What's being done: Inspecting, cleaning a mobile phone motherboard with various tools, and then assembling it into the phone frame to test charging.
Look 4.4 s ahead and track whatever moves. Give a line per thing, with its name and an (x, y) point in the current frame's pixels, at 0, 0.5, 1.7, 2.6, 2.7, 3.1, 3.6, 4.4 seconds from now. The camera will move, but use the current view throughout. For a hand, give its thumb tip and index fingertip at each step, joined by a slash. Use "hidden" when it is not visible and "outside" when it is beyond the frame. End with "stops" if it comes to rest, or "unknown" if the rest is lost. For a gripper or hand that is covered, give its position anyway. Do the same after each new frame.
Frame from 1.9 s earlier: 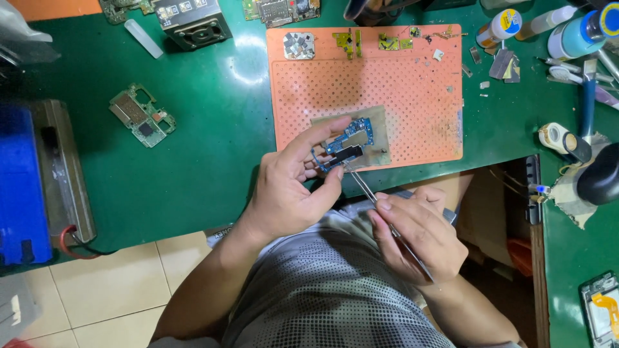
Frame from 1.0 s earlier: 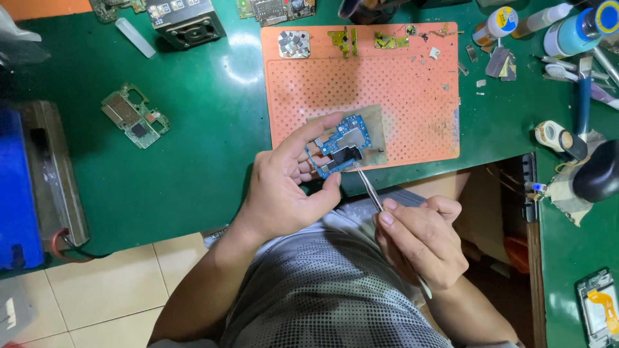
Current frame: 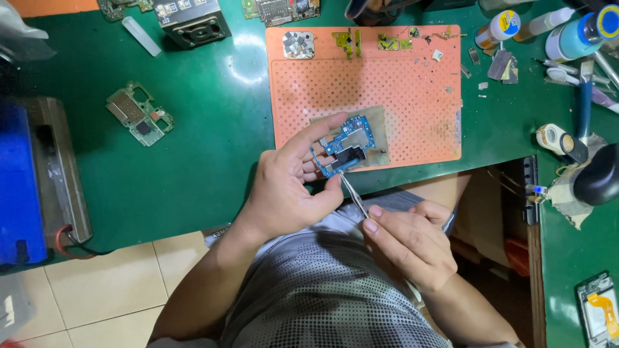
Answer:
blue phone motherboard: (344, 146) (346, 146) (354, 149) (332, 146) (342, 147) (580, 128) outside outside
metal tweezers: (377, 232) (376, 230) (473, 203) (545, 108) stops
left hand: (339, 181)/(342, 119) (336, 180)/(347, 123) (342, 181)/(347, 126) (337, 174)/(322, 116) (346, 177)/(335, 116) (546, 167)/(604, 81) outside outside
right hand: (370, 231)/(369, 222) (368, 229)/(368, 220) (465, 184)/(473, 185) outside/(611, 130) outside outside outside outside

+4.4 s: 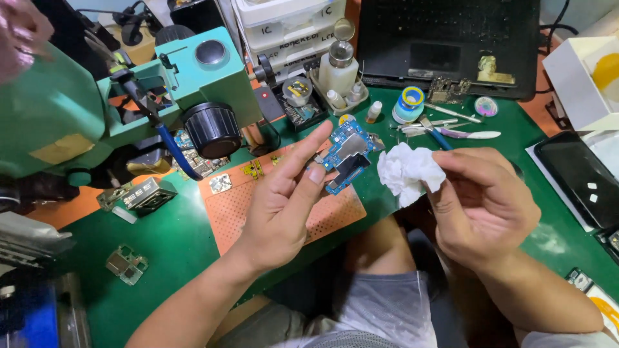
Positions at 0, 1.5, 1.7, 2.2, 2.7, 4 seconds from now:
blue phone motherboard: (346, 157) (380, 186) (369, 196) (373, 211) (364, 200) (339, 175)
crumpled white tissue: (409, 172) (393, 200) (387, 211) (388, 219) (410, 213) (501, 128)
left hand: (319, 171)/(327, 129) (353, 216)/(363, 176) (379, 235)/(364, 178) (349, 218)/(362, 207) (353, 206)/(354, 218) (335, 180)/(333, 152)
right hand: (433, 176)/(442, 157) (381, 204)/(383, 186) (377, 209)/(381, 207) (382, 221)/(381, 203) (377, 216)/(379, 175) (501, 135)/(503, 104)

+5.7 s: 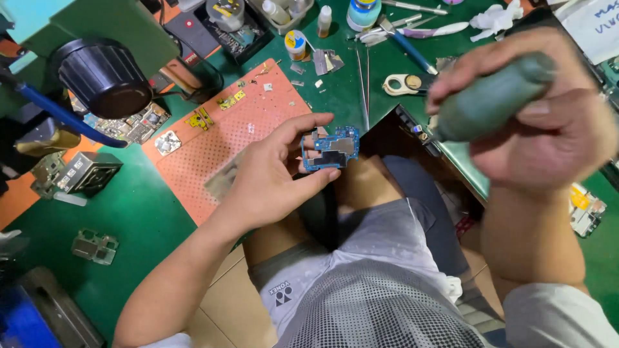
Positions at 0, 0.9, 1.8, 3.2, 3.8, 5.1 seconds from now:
blue phone motherboard: (332, 149) (335, 163) (338, 161) (334, 169) (332, 172) (329, 189)
green rubber air blower: (491, 98) (382, 142) (429, 145) (398, 181) (395, 198) (349, 182)
left hand: (336, 174)/(332, 119) (338, 189)/(338, 128) (338, 191)/(342, 129) (337, 197)/(344, 134) (340, 204)/(349, 138) (342, 208)/(341, 162)
right hand: (557, 86)/(509, 69) (404, 95)/(368, 115) (474, 97)/(439, 129) (455, 149)/(396, 170) (445, 173)/(399, 196) (356, 141)/(336, 158)

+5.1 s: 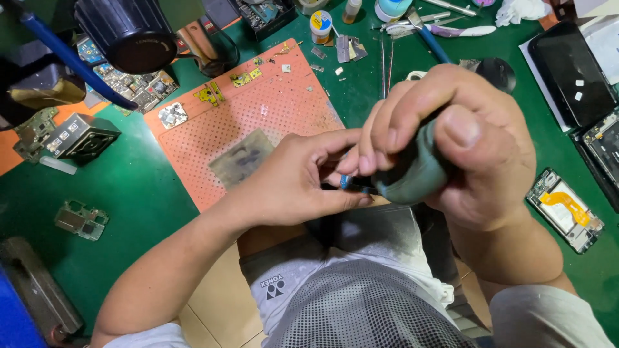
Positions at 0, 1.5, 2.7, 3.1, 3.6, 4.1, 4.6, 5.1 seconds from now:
blue phone motherboard: (356, 180) (368, 175) (362, 173) (364, 177) (361, 183) (363, 184) (360, 184) (361, 153)
green rubber air blower: (414, 168) (465, 192) (428, 207) (434, 150) (400, 170) (391, 143) (385, 141) (431, 218)
left hand: (368, 201)/(372, 153) (363, 208)/(386, 133) (366, 207)/(386, 135) (366, 207)/(383, 136) (371, 207)/(358, 179) (370, 205)/(362, 174) (367, 205)/(374, 164) (369, 191)/(352, 140)
right hand: (439, 120)/(395, 142) (554, 160)/(457, 177) (500, 187)/(460, 212) (487, 106)/(440, 105) (416, 113)/(401, 142) (412, 80)/(379, 110) (417, 81)/(378, 106) (510, 241)/(443, 213)

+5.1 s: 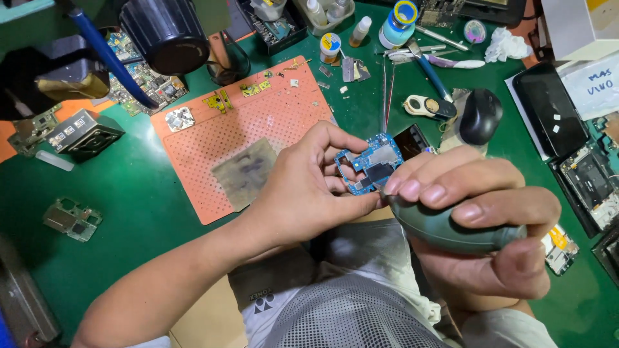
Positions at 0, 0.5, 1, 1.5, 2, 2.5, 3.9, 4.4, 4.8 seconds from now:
blue phone motherboard: (371, 165) (370, 167) (370, 164) (373, 170) (370, 147) (363, 127) (362, 133) (358, 132) (473, 76)
crumpled white tissue: (507, 45) (507, 45) (507, 45) (507, 45) (507, 45) (508, 41) (396, 138) (424, 106) (536, 46)
green rubber air blower: (447, 225) (435, 237) (494, 249) (431, 225) (554, 134) hidden (532, 141) stops
left hand: (378, 201)/(363, 153) (373, 203)/(360, 156) (381, 204)/(363, 155) (383, 207)/(366, 160) (374, 181)/(363, 134) (366, 161)/(357, 105) (351, 179)/(357, 110) (366, 170)/(366, 99) (446, 106)/(467, 65)
right hand: (528, 243)/(463, 219) (510, 258)/(453, 236) (610, 310)/(523, 256) (513, 231)/(471, 230) (552, 125)/(579, 111) (504, 48)/(506, 25) (372, 184)/(361, 161) (404, 165)/(388, 144) (453, 109)/(456, 106)

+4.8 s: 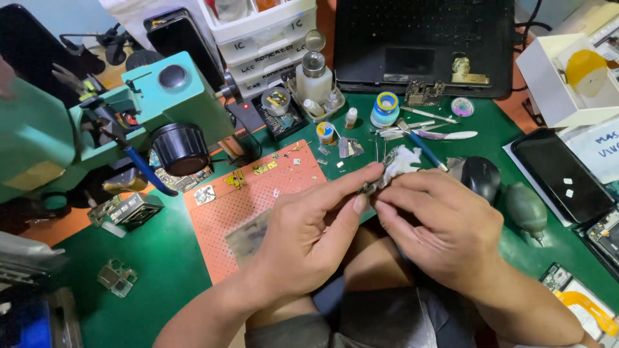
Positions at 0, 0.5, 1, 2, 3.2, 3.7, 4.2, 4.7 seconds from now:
blue phone motherboard: (377, 178) (373, 179) (348, 165) (355, 172) (374, 178) (356, 173) (360, 176) (376, 191)
crumpled white tissue: (399, 163) (375, 196) (384, 160) (394, 144) (389, 176) (418, 178) (377, 188) (409, 187)
left hand: (358, 201)/(375, 169) (355, 209)/(365, 181) (328, 182)/(336, 149) (345, 196)/(349, 157) (351, 185)/(356, 158) (345, 187)/(355, 162) (358, 201)/(363, 163) (370, 216)/(374, 179)
right hand: (380, 198)/(380, 196) (384, 198)/(390, 193) (377, 209)/(359, 190) (392, 185)/(377, 169) (398, 170)/(403, 159) (429, 161)/(437, 159) (377, 178)/(374, 178) (395, 170)/(396, 172)

